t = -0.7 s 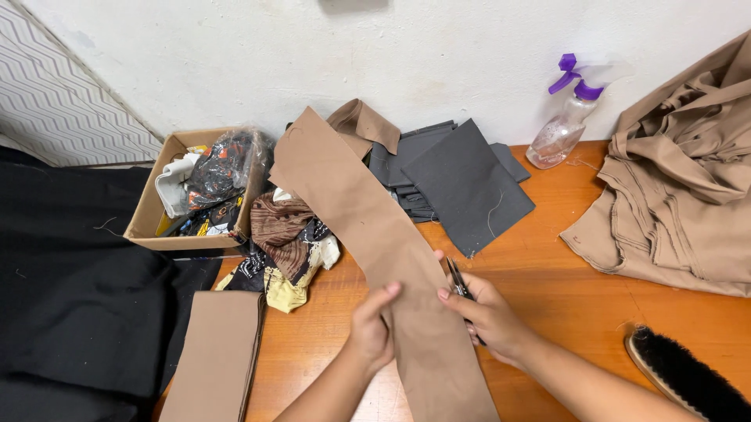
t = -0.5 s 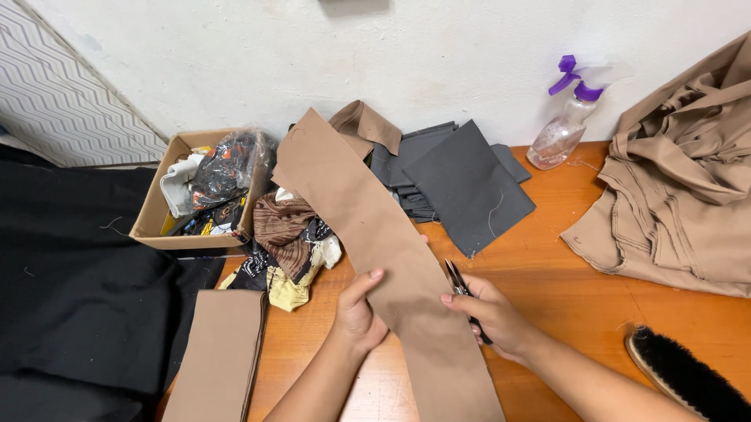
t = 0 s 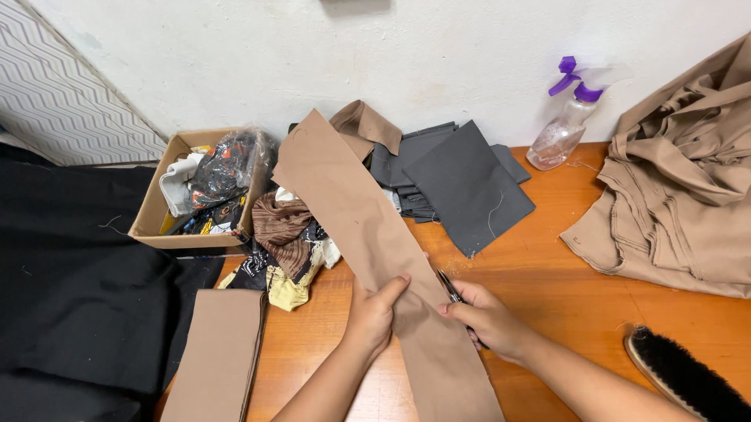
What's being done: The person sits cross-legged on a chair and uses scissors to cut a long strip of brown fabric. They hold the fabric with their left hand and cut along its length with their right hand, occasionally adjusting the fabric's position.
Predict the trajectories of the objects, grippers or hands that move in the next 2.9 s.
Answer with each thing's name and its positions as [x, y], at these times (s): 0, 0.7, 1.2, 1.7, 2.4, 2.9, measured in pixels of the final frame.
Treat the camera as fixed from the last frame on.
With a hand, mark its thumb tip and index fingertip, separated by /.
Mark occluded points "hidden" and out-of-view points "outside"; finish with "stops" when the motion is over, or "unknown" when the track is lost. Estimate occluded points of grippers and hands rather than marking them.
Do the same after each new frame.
left hand: [407, 275]/[397, 249] [429, 286]/[388, 246] stops
right hand: [439, 308]/[427, 302] [453, 282]/[422, 299] [455, 284]/[425, 296] [452, 281]/[418, 299] stops

